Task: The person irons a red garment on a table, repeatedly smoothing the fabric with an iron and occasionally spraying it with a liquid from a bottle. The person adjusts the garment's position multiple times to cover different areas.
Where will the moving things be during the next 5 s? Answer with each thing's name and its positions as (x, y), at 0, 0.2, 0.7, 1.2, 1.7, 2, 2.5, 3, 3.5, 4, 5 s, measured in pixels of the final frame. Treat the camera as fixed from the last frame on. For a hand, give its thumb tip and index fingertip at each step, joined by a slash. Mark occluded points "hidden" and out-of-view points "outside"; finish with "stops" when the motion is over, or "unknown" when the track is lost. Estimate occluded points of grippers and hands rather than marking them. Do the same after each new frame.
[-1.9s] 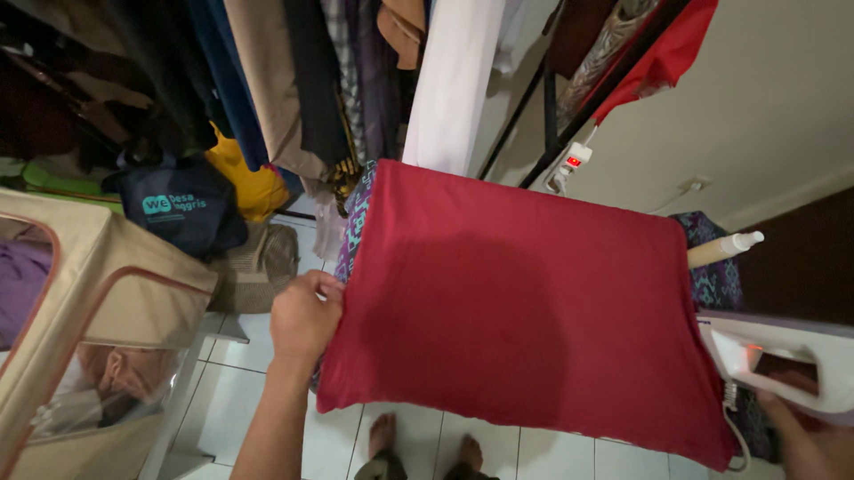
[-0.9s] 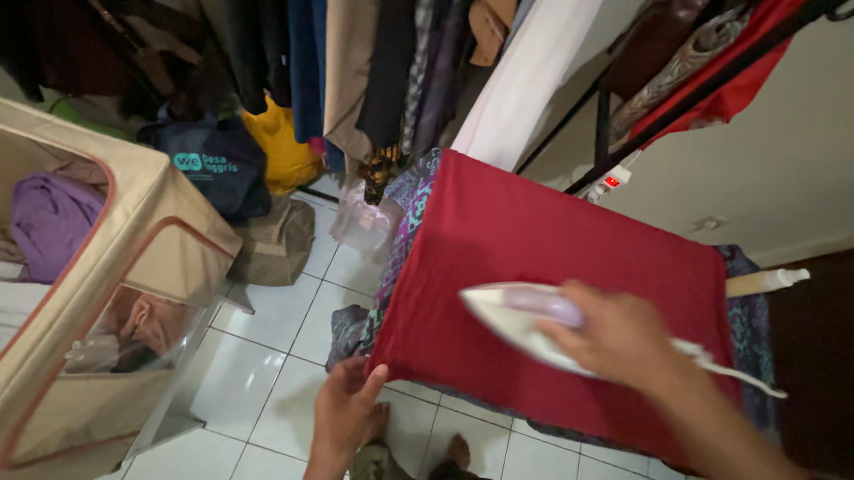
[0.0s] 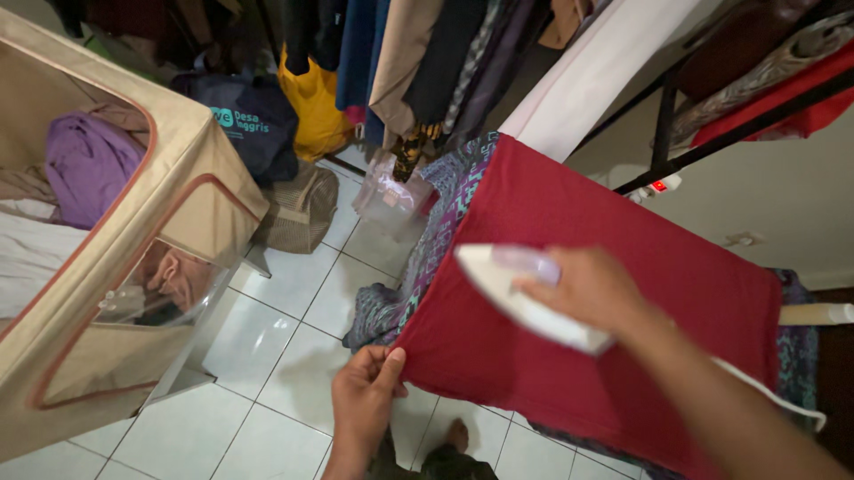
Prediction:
white and purple iron: (536, 296) (508, 354) (549, 261) (530, 320) (532, 248) (494, 286) (499, 235) (513, 231) (544, 269) (486, 299) (608, 338)
red garment: (600, 304) (602, 307) (602, 316) (619, 304) (614, 307) (613, 308) (613, 298) (615, 302) (616, 308) (606, 308) (614, 305)
left hand: (397, 352)/(399, 359) (391, 353)/(399, 360) (388, 357)/(393, 368) (408, 266)/(404, 265) (464, 224)/(457, 223) (455, 220)/(452, 222) (453, 220)/(454, 222) (449, 205)/(446, 208) (466, 222)/(461, 222) (455, 217)/(452, 217) (561, 230)/(563, 222)
right hand: (520, 287)/(550, 275) (494, 371)/(516, 349) (529, 244)/(561, 235) (514, 312)/(545, 302) (539, 194)/(541, 232) (503, 240)/(510, 269) (504, 179)/(511, 216) (526, 173)/(533, 208) (553, 216)/(561, 255) (491, 248)/(510, 285) (624, 295)/(629, 337)

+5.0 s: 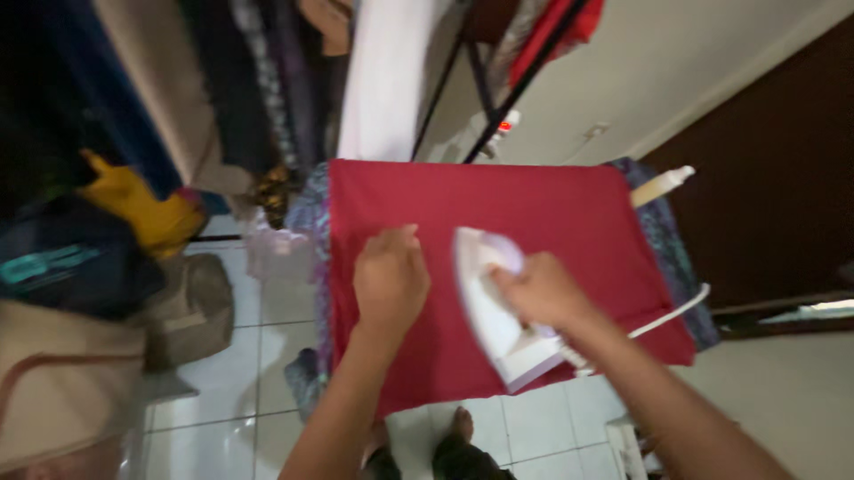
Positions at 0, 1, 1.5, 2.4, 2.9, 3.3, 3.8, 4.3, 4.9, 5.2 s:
white and purple iron: (506, 309) (615, 305) (487, 318) (444, 392) (438, 394) (414, 410) (405, 303) (418, 324) (413, 329) (411, 270)
red garment: (494, 273) (494, 273) (494, 273) (502, 294) (497, 299) (493, 303) (491, 303) (500, 293) (490, 294) (496, 286)
left hand: (412, 244)/(412, 233) (433, 316)/(402, 270) (317, 424)/(296, 428) (311, 438)/(321, 434) (304, 450)/(295, 454) (297, 451)/(288, 458) (297, 454)/(286, 448) (327, 423)/(320, 426) (306, 409)/(298, 414) (325, 378)/(311, 384)
right hand: (494, 271)/(517, 303) (594, 292)/(615, 302) (462, 318)/(475, 288) (421, 421)/(410, 380) (416, 442)/(428, 403) (389, 461)/(406, 423) (368, 310)/(391, 271) (388, 333)/(408, 296) (388, 340)/(410, 307) (373, 269)/(404, 239)

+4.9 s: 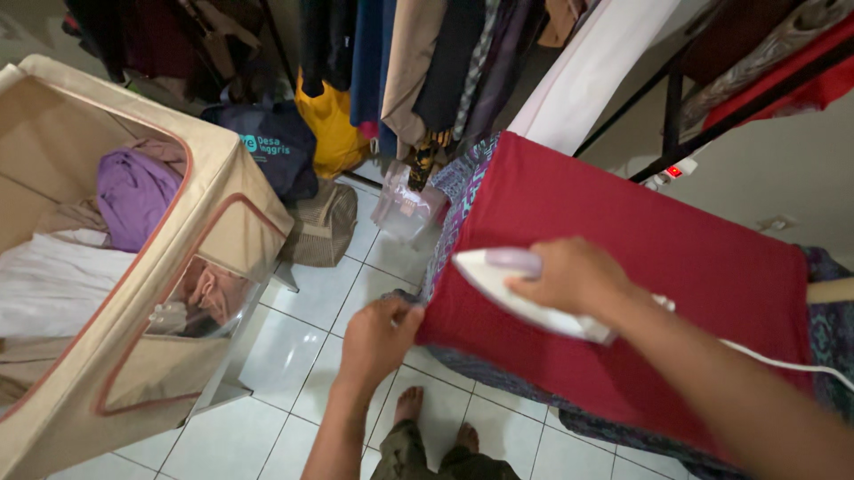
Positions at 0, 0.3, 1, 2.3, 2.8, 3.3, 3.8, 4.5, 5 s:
white and purple iron: (536, 291) (555, 240) (549, 268) (539, 324) (725, 345) (711, 340) (575, 286) (506, 268) (515, 223)
red garment: (622, 296) (630, 291) (623, 286) (641, 286) (641, 286) (641, 286) (641, 286) (656, 297) (647, 286)
left hand: (419, 310)/(409, 313) (443, 295)/(429, 295) (428, 295)/(423, 300) (422, 225)/(421, 229) (577, 275)/(567, 223) (552, 274)/(543, 221) (476, 249)/(454, 225) (439, 299)/(435, 302) (429, 312)/(428, 316)
right hand: (512, 287)/(539, 272) (524, 223)/(558, 212) (525, 266)/(552, 252) (514, 334)/(534, 330) (711, 300)/(741, 348) (706, 292)/(721, 337) (576, 236)/(581, 265) (505, 210)/(521, 226) (517, 166)/(536, 185)

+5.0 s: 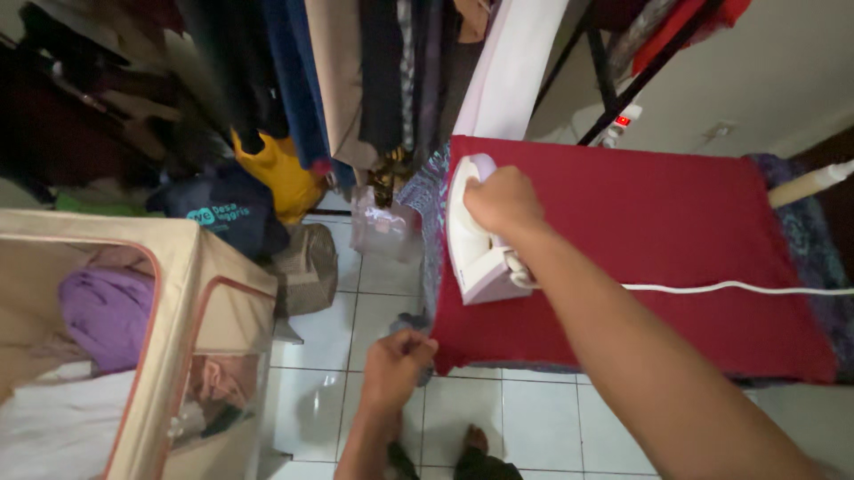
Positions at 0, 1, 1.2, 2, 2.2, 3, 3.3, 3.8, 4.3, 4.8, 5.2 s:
white and purple iron: (484, 233) (477, 207) (475, 226) (466, 274) (480, 225) (470, 280) (500, 333) (608, 329) (715, 321) (763, 322) (737, 318)
red garment: (622, 256) (591, 251) stops
left hand: (432, 344)/(432, 347) (438, 364)/(434, 362) (435, 376)/(438, 381) (408, 289)/(413, 287) (405, 303)/(410, 300) (394, 276)/(399, 273) (415, 245)/(416, 237) (519, 277)/(506, 231) (527, 277)/(512, 228) (524, 281)/(512, 229) (542, 275)/(520, 222)
right hand: (469, 181)/(492, 191) (468, 158)/(494, 176) (464, 179)/(491, 203) (457, 237)/(483, 256) (468, 182)/(494, 198) (464, 240)/(489, 256) (489, 293)/(517, 309) (603, 288)/(627, 320) (707, 276)/(738, 306) (753, 281)/(786, 309) (730, 280)/(745, 315)

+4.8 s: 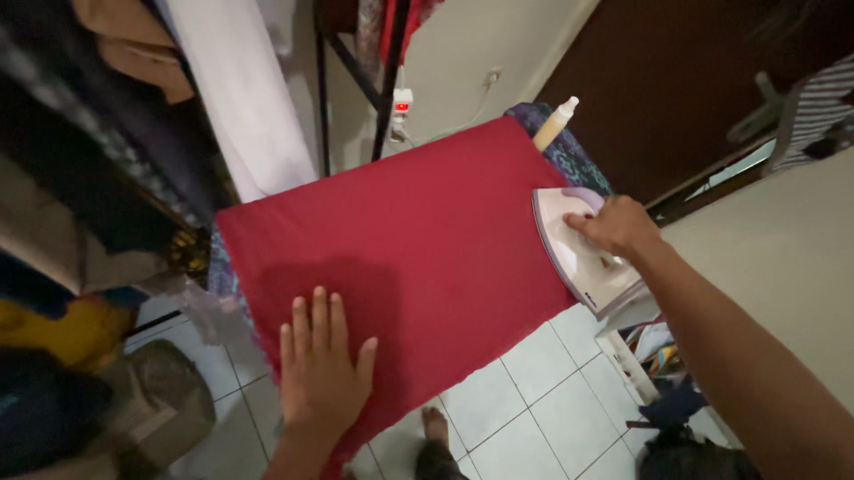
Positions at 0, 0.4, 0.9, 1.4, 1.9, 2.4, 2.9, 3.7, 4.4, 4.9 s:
white and purple iron: (588, 249) (565, 265) (476, 304) (363, 335) (305, 290) (326, 358) (373, 391) (326, 357) (395, 310) (566, 269)
red garment: (420, 277) (420, 277) (420, 277) (420, 277) (442, 274) (441, 270) (441, 266) (450, 264) (443, 268) (443, 268)
left hand: (369, 341)/(332, 293) (385, 322)/(338, 281) (356, 321)/(312, 282) (282, 344)/(242, 333) (303, 398)/(310, 394) (329, 449)/(338, 440) (342, 459)/(342, 459) (337, 470)/(336, 478) (279, 403)/(280, 383) (459, 272)/(418, 234)
right hand: (566, 220)/(600, 228) (545, 235)/(570, 258) (450, 274)/(484, 291) (328, 309)/(372, 315) (252, 256)/(298, 249) (282, 325)/(330, 323) (340, 364)/(383, 359) (278, 334)/(324, 316) (359, 282)/(393, 281) (543, 243)/(568, 252)

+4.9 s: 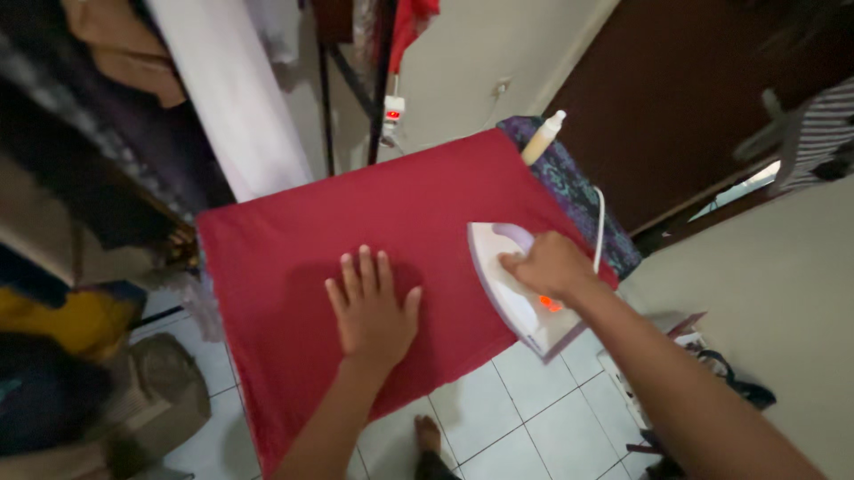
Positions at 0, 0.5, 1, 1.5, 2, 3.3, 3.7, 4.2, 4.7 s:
white and purple iron: (526, 287) (582, 253) (588, 259) (567, 269) (569, 264) (584, 263) (544, 252) (476, 285) (452, 260)
red garment: (398, 287) (398, 287) (398, 287) (431, 254) (428, 252) (447, 244) (414, 269) (404, 274) (394, 288)
left hand: (418, 286)/(381, 248) (412, 296)/(375, 252) (454, 186)/(452, 181) (504, 158)/(510, 148) (500, 147)/(500, 149) (507, 128)/(505, 122) (372, 180)/(361, 184) (179, 215)/(166, 244) (168, 220)/(153, 232)
right hand: (502, 260)/(529, 269) (559, 232)/(586, 240) (564, 237)/(583, 236) (551, 257)/(564, 257) (557, 252)/(560, 238) (569, 251)/(572, 250) (530, 252)/(527, 229) (464, 310)/(468, 292) (427, 261)/(438, 228)

